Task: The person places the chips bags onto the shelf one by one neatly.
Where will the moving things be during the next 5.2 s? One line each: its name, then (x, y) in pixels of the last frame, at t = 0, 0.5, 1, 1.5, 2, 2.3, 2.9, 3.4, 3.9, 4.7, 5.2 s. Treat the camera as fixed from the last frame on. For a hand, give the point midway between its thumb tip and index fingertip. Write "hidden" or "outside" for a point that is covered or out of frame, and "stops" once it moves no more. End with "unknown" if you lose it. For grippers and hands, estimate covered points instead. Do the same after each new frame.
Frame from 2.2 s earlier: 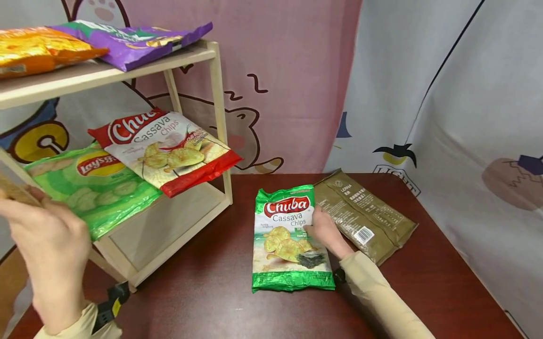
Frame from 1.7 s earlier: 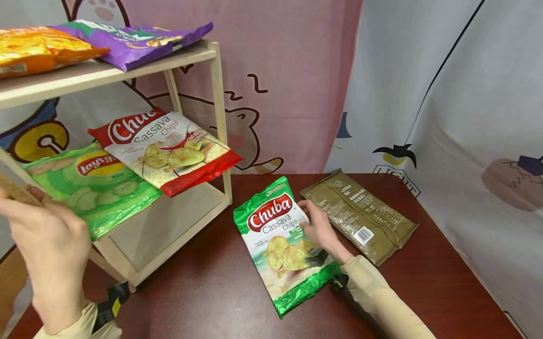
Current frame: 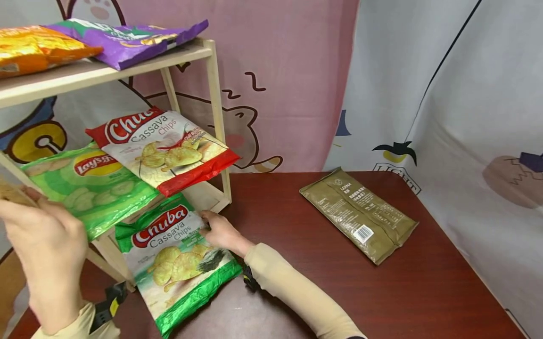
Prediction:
green and white Chuba cassava chips bag: (175, 259) (173, 261) (160, 254) (160, 247) (168, 239) (173, 249) (159, 248) (156, 249) (148, 242) (152, 240) (149, 237)
right hand: (206, 221) (214, 238) (202, 227) (197, 221) (199, 210) (199, 217) (185, 214) (194, 233) (188, 220) (169, 265) (165, 264)

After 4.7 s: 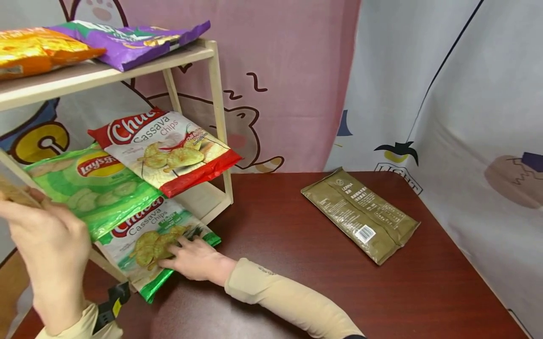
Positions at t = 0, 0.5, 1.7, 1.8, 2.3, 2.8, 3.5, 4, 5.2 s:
pale blue and brown cassava chips bag: (360, 214) (360, 214) (360, 214) (360, 214) (360, 211) (335, 208) (309, 199) (297, 202) (299, 226)
right hand: (171, 265) (167, 264) (329, 211) (333, 213) (337, 211) (324, 212) (320, 189) (325, 185) (329, 213)

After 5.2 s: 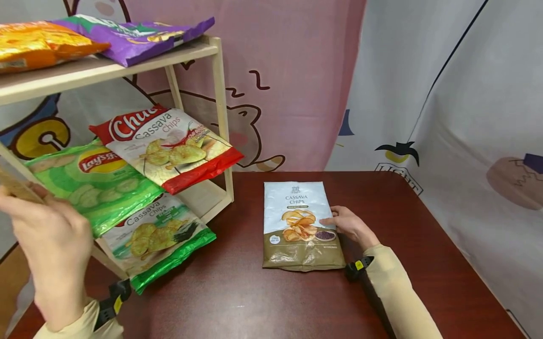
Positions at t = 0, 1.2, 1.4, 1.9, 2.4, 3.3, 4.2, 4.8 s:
pale blue and brown cassava chips bag: (300, 225) (238, 243) (221, 235) (206, 222) (205, 227) (200, 222) (188, 206) (188, 207)
right hand: (330, 212) (265, 213) (250, 207) (234, 193) (236, 229) (230, 239) (211, 212) (216, 223)

